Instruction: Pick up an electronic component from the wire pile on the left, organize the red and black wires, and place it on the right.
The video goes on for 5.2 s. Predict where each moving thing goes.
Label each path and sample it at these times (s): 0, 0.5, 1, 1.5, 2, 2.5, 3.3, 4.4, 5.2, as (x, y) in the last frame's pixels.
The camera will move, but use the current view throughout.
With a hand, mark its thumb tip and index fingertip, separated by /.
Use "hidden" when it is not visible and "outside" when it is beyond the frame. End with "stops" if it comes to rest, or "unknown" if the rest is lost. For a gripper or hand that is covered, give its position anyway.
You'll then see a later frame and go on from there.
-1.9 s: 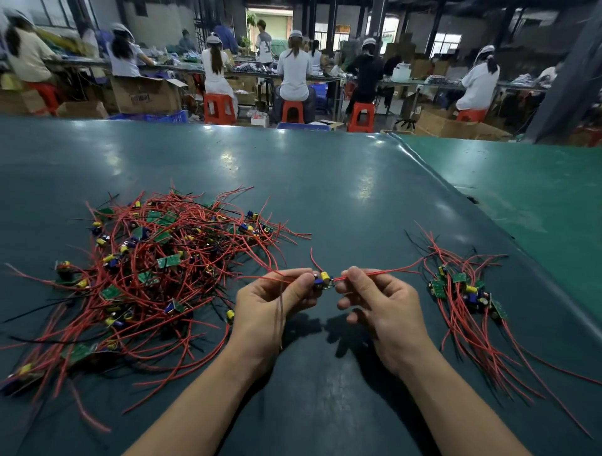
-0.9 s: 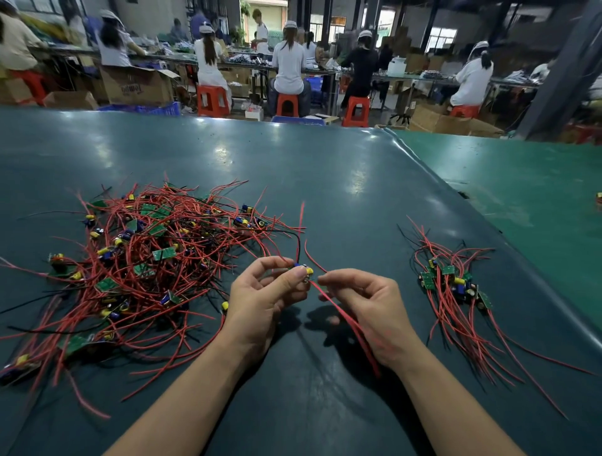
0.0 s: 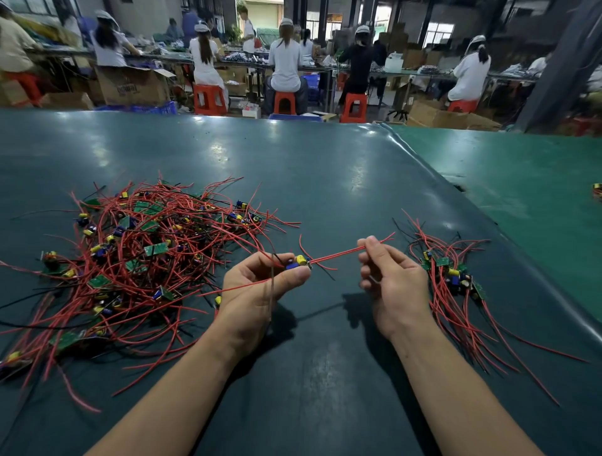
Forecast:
small green circuit board with red and black wires: (297, 262) (270, 251) (300, 302) (302, 290) (313, 310) (312, 325) (310, 322) (367, 237) (454, 277)
left hand: (307, 278)/(298, 261) (261, 240)/(283, 245) (311, 271)/(329, 294) (305, 270)/(324, 294) (317, 287)/(334, 316) (324, 304)/(333, 333) (327, 305)/(330, 334) (257, 240)/(277, 238) (254, 267)/(248, 277)
right hand: (364, 239)/(357, 245) (391, 235)/(377, 244) (318, 268)/(307, 286) (320, 261)/(309, 278) (334, 258)/(325, 268) (360, 256)/(365, 269) (341, 256)/(330, 266) (346, 240)/(342, 246) (349, 249)/(334, 258)

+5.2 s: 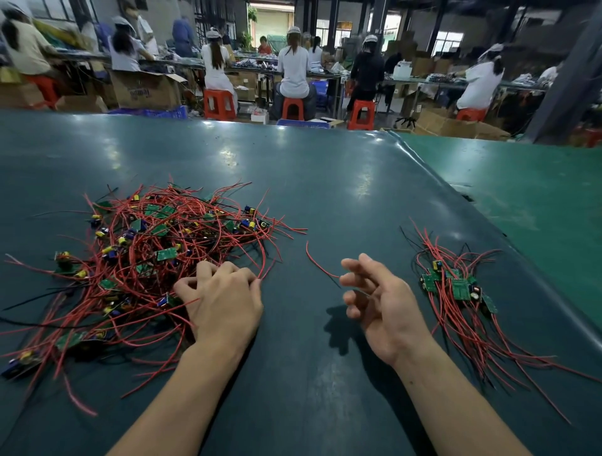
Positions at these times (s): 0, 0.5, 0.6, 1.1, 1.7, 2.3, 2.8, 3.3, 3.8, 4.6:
small green circuit board with red and black wires: hidden (313, 272) (323, 262) (312, 266) (307, 266) (275, 265) (305, 277) (320, 280) (340, 302) (324, 282)
left hand: (260, 273)/(254, 282) (341, 306)/(333, 314) (326, 290)/(317, 325) (305, 266)/(309, 257) (299, 263)/(302, 265) (286, 261)/(273, 262) (310, 281)/(297, 266) (327, 291)/(316, 272) (347, 320)/(333, 305) (328, 296)/(321, 277)
right hand: (356, 257)/(341, 267) (326, 277)/(321, 270) (348, 260)/(343, 253) (348, 259)/(334, 249) (378, 247)/(372, 254) (336, 264)/(335, 257) (320, 270)/(315, 266) (333, 260)/(323, 269) (378, 249)/(371, 259) (318, 276)/(312, 309)

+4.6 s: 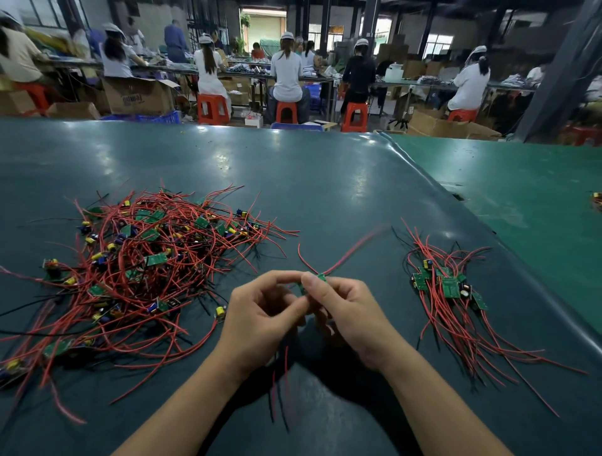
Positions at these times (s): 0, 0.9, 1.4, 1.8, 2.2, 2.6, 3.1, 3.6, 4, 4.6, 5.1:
small green circuit board with red and black wires: (313, 283) (425, 282) stops
small green circuit board with red and black wires: hidden hidden (237, 227) (296, 272) (305, 282) (295, 270) (311, 283) (311, 285) (316, 291) (275, 265) (296, 270)
left hand: (317, 297)/(311, 278) (223, 276)/(206, 257) (251, 258)/(254, 241) (331, 307)/(328, 299) (298, 270)/(309, 296) (298, 274)/(288, 263) (321, 293)/(314, 281) (316, 293)/(310, 290) (326, 303)/(315, 300) (288, 270)/(269, 263) (294, 278)/(299, 249)
right hand: (307, 276)/(302, 310) (391, 256)/(377, 259) (314, 278)/(311, 276) (312, 277)/(306, 277) (361, 241)/(357, 279) (316, 276)/(309, 267) (317, 272)/(312, 272) (319, 272)/(327, 270) (361, 251)/(365, 254) (368, 251)/(379, 236) (296, 291)/(293, 262)

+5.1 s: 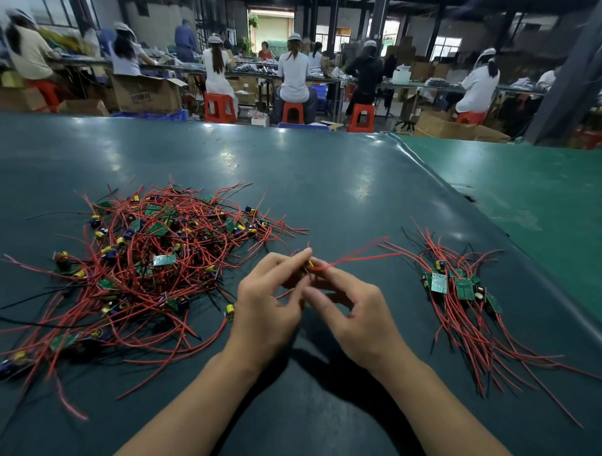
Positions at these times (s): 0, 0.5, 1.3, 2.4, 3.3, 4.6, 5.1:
small green circuit board with red and black wires: (309, 267) (325, 277) (329, 295) (398, 263) (375, 244) hidden (424, 279)
left hand: (306, 276)/(312, 246) (325, 286)/(325, 260) (335, 292)/(335, 288) (316, 281)/(310, 266) (321, 287)/(317, 276) (218, 272)/(208, 264) (329, 294)/(339, 280)
right hand: (309, 288)/(306, 260) (335, 264)/(334, 266) (415, 241)/(411, 251) (410, 252)/(393, 272) (374, 247)/(382, 236) (377, 255)/(379, 258) (312, 314)/(299, 281)

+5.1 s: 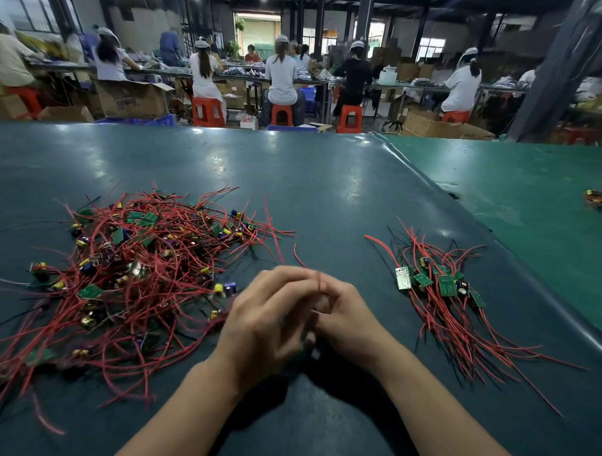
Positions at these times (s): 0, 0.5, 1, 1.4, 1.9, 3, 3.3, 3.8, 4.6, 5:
small green circuit board with red and black wires: hidden (346, 259) (305, 269) (297, 284) (310, 313) (300, 310) (304, 323) (302, 296) (302, 268) (313, 283)
left hand: (311, 296)/(321, 281) (323, 299)/(316, 298) (301, 269)/(309, 277) (294, 285)/(321, 282) (327, 296)/(337, 320) (317, 294)/(322, 319) (318, 306)/(320, 338) (313, 278)/(332, 288) (304, 277)/(305, 275) (319, 290)/(304, 297)
right hand: (297, 317)/(282, 284) (354, 248)/(358, 253) (310, 281)/(308, 272) (316, 273)/(305, 271) (326, 265)/(330, 277) (315, 279)/(305, 285) (351, 250)/(346, 258) (364, 247)/(358, 252) (315, 270)/(302, 275) (348, 249)/(338, 261)

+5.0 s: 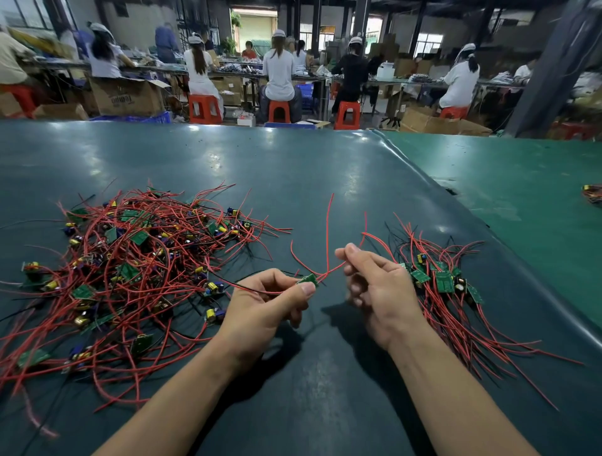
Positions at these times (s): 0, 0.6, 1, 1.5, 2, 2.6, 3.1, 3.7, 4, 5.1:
small green circuit board with red and black wires: (309, 281) (310, 279) (315, 286) (317, 291) (286, 262) (308, 286) (316, 289) (313, 292) (305, 280) (293, 262)
left hand: (315, 288)/(299, 296) (315, 289)/(301, 294) (319, 296)/(306, 300) (324, 303)/(310, 306) (290, 269)/(286, 280) (316, 294)/(299, 306) (321, 299)/(309, 306) (318, 301)/(304, 310) (317, 293)/(296, 299) (304, 274)/(289, 284)
right hand: (344, 247)/(334, 258) (322, 259)/(313, 270) (338, 259)/(321, 269) (348, 248)/(334, 270) (351, 258)/(353, 259) (315, 274)/(298, 277) (341, 255)/(338, 266) (373, 243)/(367, 245) (381, 237)/(373, 254) (379, 231)/(351, 251)

